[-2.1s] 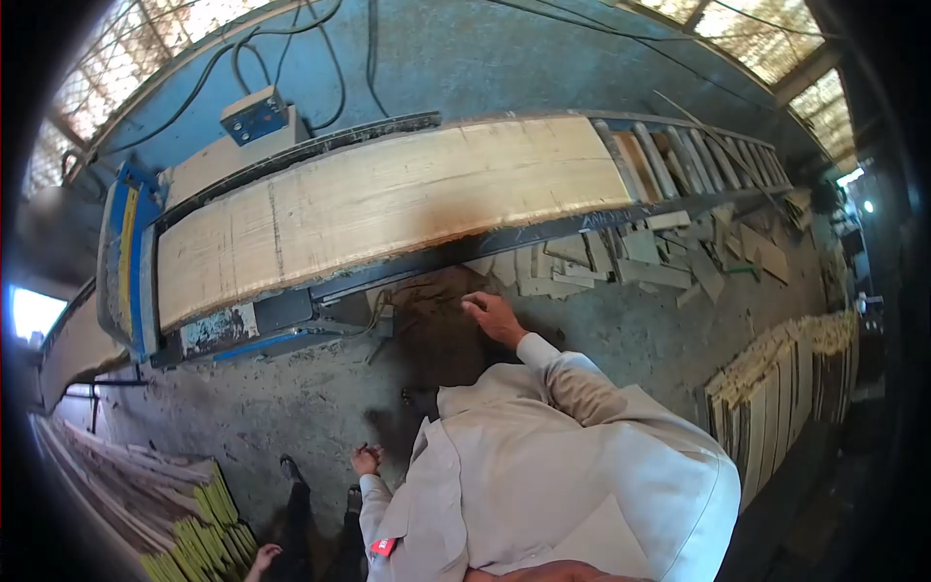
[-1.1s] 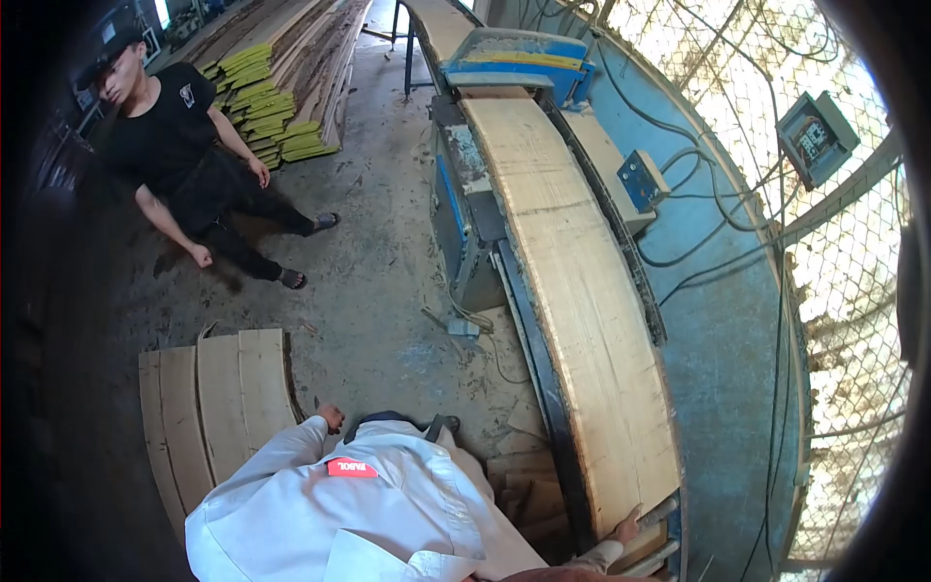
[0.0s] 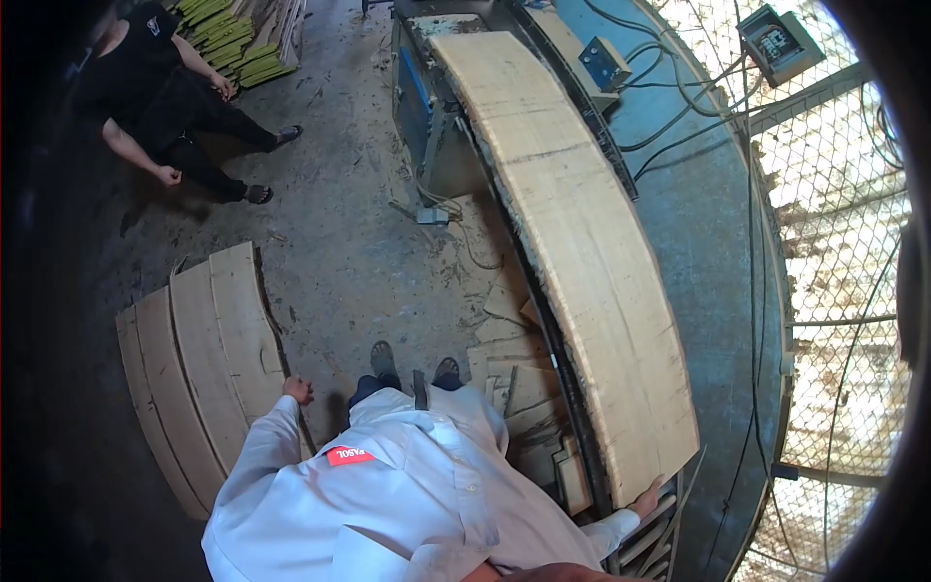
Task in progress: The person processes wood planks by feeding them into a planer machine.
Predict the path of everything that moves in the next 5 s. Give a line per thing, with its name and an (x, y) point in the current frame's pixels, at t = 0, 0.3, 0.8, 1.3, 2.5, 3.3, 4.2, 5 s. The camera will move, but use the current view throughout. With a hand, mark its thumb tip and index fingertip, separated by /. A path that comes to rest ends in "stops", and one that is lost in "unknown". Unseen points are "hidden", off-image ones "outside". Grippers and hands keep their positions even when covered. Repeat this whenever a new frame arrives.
shorter pale live-edge wood plank: (585, 247) (592, 267) (572, 253) (529, 171) (479, 46) stops
left hand: (318, 391)/(315, 386) (362, 403)/(358, 396) (341, 418)/(338, 408) (294, 375)/(295, 377) (267, 147)/(267, 154) (286, 89)/(288, 100) (275, 89)/(274, 95) (278, 67)/(276, 74)
right hand: (662, 474)/(653, 478) (670, 479)/(659, 485) (666, 406)/(672, 409) (495, 287)/(519, 289) (375, 126)/(389, 132) (360, 96)/(372, 104) (359, 116)/(363, 126) (355, 18)/(357, 23)

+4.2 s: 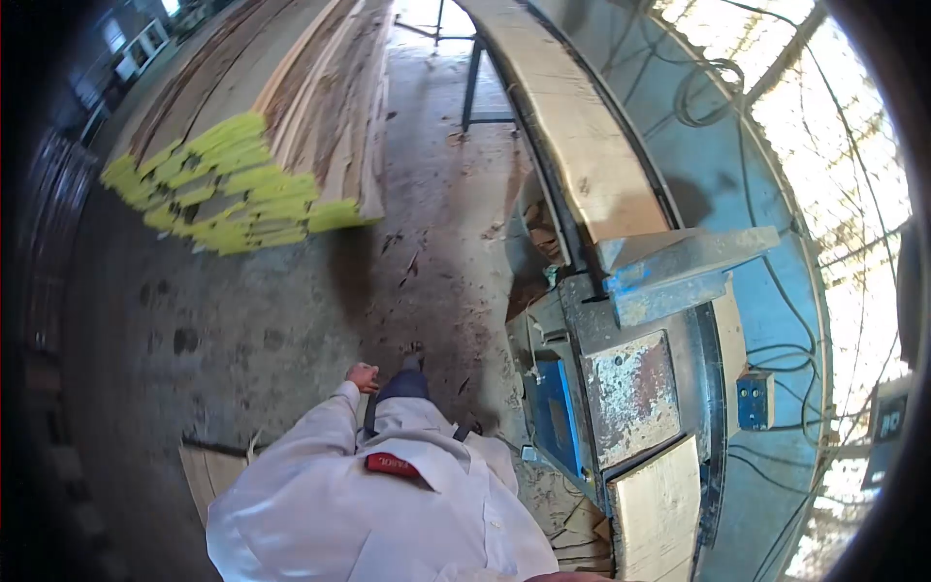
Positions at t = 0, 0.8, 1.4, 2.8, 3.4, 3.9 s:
long live-edge wood plank with handwritten marks: (560, 102) (560, 102) (560, 102) (523, 24) (538, 33) (586, 71)
left hand: (378, 369)/(375, 371) (371, 308)/(369, 313) (454, 166)/(452, 170) (540, 73)/(546, 67) (542, 72)/(548, 67) (544, 83)/(548, 78)
right hand: (512, 498)/(512, 499) (506, 328)/(507, 328) (551, 161)/(566, 150) (560, 127)/(584, 130) (562, 132)/(585, 129) (546, 137)/(567, 141)

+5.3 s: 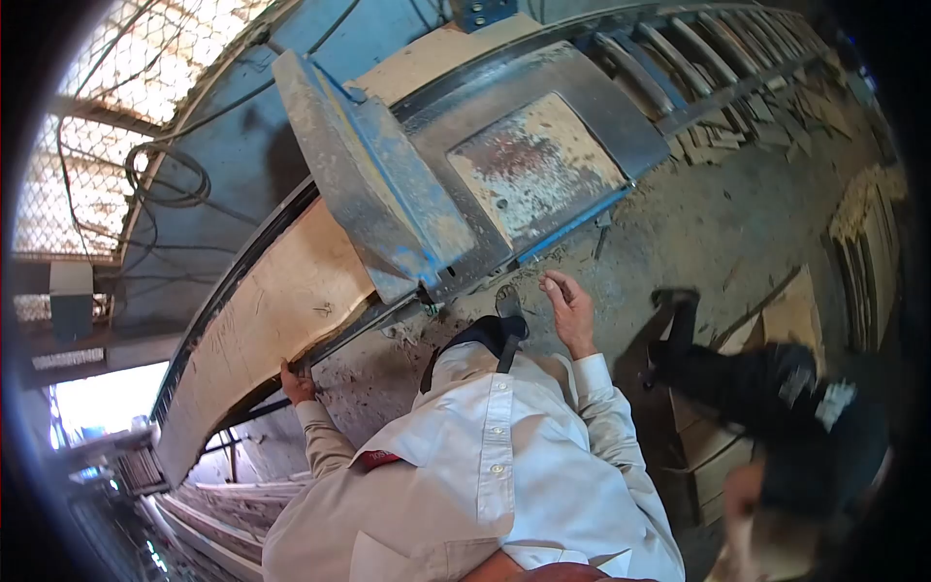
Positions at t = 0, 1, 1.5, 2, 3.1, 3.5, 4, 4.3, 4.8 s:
long live-edge wood plank with handwritten marks: (247, 335) (291, 248) (492, 129) (526, 89) (490, 104) (517, 92) (512, 94) (515, 98) (498, 119)
left hand: (280, 358)/(288, 354) (391, 316)/(388, 308) (522, 219)/(515, 215) (562, 160)/(561, 163) (527, 170)/(533, 176) (530, 166)/(531, 173) (532, 168)/(533, 175) (533, 167)/(534, 176) (549, 186)/(555, 195)
right hand: (549, 282)/(546, 273) (589, 158)/(579, 172) (679, 105)/(672, 115) (689, 73)/(686, 80) (671, 71)/(671, 75) (674, 69)/(672, 73) (677, 70)/(673, 74) (677, 71)/(672, 74) (670, 74)/(680, 71)

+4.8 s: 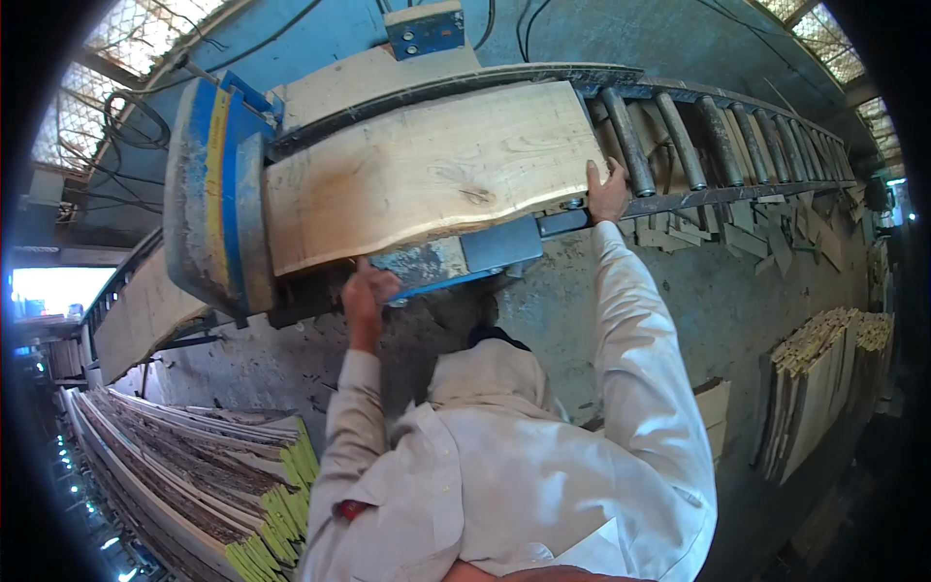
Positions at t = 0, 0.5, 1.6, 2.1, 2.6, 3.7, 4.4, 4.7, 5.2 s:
long live-edge wood plank with handwritten marks: (298, 211) (281, 236) (277, 253) (293, 232) (308, 224) (307, 239) (291, 245) (290, 239) (282, 236)
left hand: (365, 267)/(379, 272) (421, 449)/(412, 448) (416, 412)/(414, 417) (419, 410)/(415, 416) (421, 411)/(417, 416) (436, 421)/(437, 425) (428, 422)/(431, 426) (433, 415)/(431, 420) (425, 406)/(424, 412)

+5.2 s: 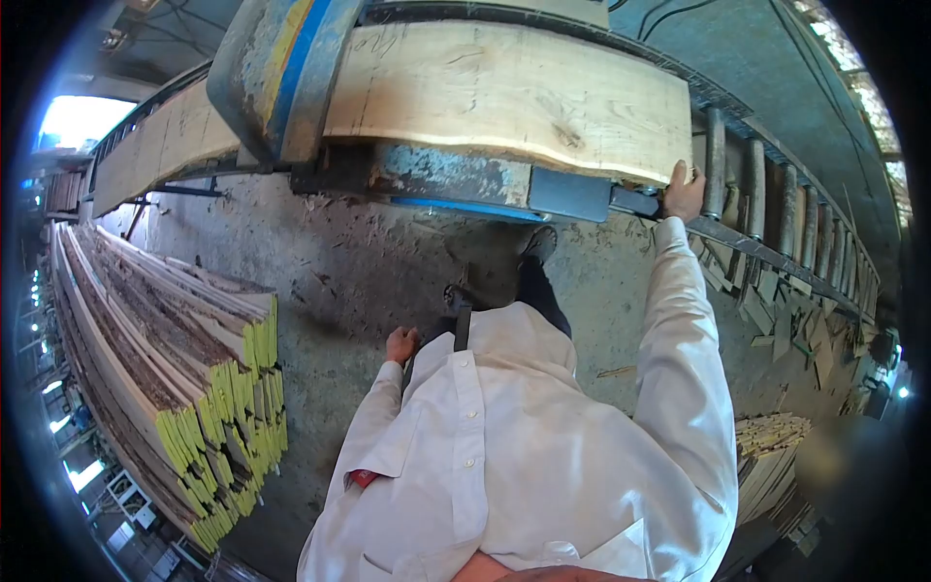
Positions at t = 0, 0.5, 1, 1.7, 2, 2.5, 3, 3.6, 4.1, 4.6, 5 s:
long live-edge wood plank with handwritten marks: (356, 84) (407, 69) (428, 74) (388, 77) (386, 73) (200, 118) (200, 118) (200, 118) (129, 153) (123, 187) (197, 150)
left hand: (415, 327)/(411, 333) (422, 309)/(416, 315) (414, 307)/(403, 313) (424, 307)/(416, 313) (427, 307)/(418, 313) (422, 315)/(416, 323) (380, 310)/(388, 312) (233, 183)/(245, 180) (236, 141)/(248, 152) (264, 165)/(272, 171) (359, 191)/(370, 189)
right hand: (681, 162)/(696, 168) (685, 163)/(699, 168) (684, 165)/(698, 172) (684, 161)/(698, 166) (685, 189)/(696, 186) (537, 225)/(529, 219) (508, 225)/(501, 220) (479, 208)/(475, 204) (469, 194)/(467, 191) (414, 186)/(411, 186) (477, 173)/(462, 180)

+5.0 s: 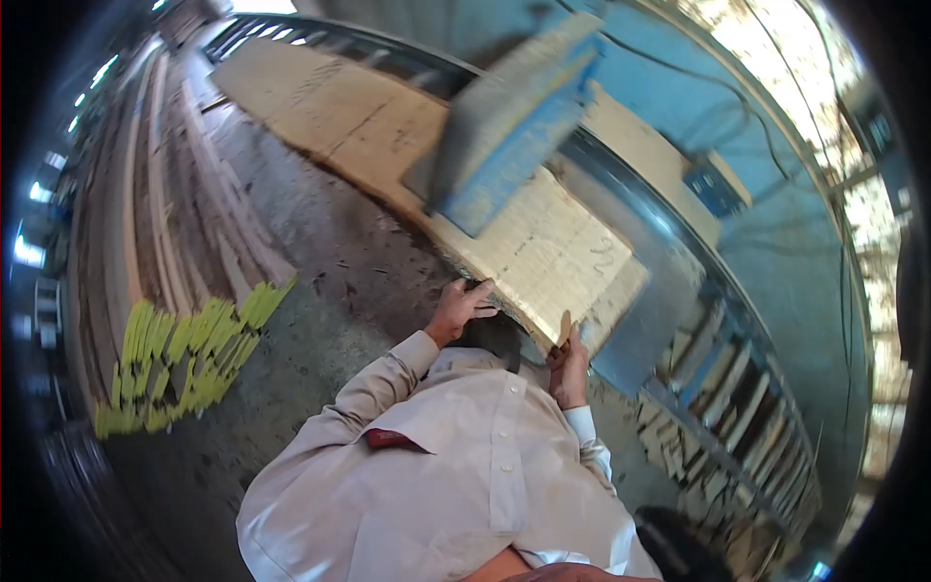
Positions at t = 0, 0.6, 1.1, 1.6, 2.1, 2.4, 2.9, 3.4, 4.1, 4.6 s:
long live-edge wood plank with handwritten marks: (400, 153) (547, 237) (527, 212) (422, 149) (391, 133) (397, 123) (426, 122) stops
left hand: (489, 284)/(491, 283) (601, 364)/(603, 379) (600, 368)/(592, 382) (376, 233)/(384, 235) (359, 160)/(339, 173) (362, 143)/(340, 154) (373, 131)/(347, 141) (372, 135)/(351, 143) (383, 133)/(354, 142) (409, 174)/(413, 147)
right hand: (579, 327)/(560, 320) (679, 404)/(664, 394) (715, 388)/(719, 384) (643, 343)/(668, 345) (645, 344)/(670, 355) (646, 341)/(670, 351) (644, 336)/(669, 347) (646, 337)/(669, 346) (635, 332)/(669, 349) (635, 330)/(669, 344)

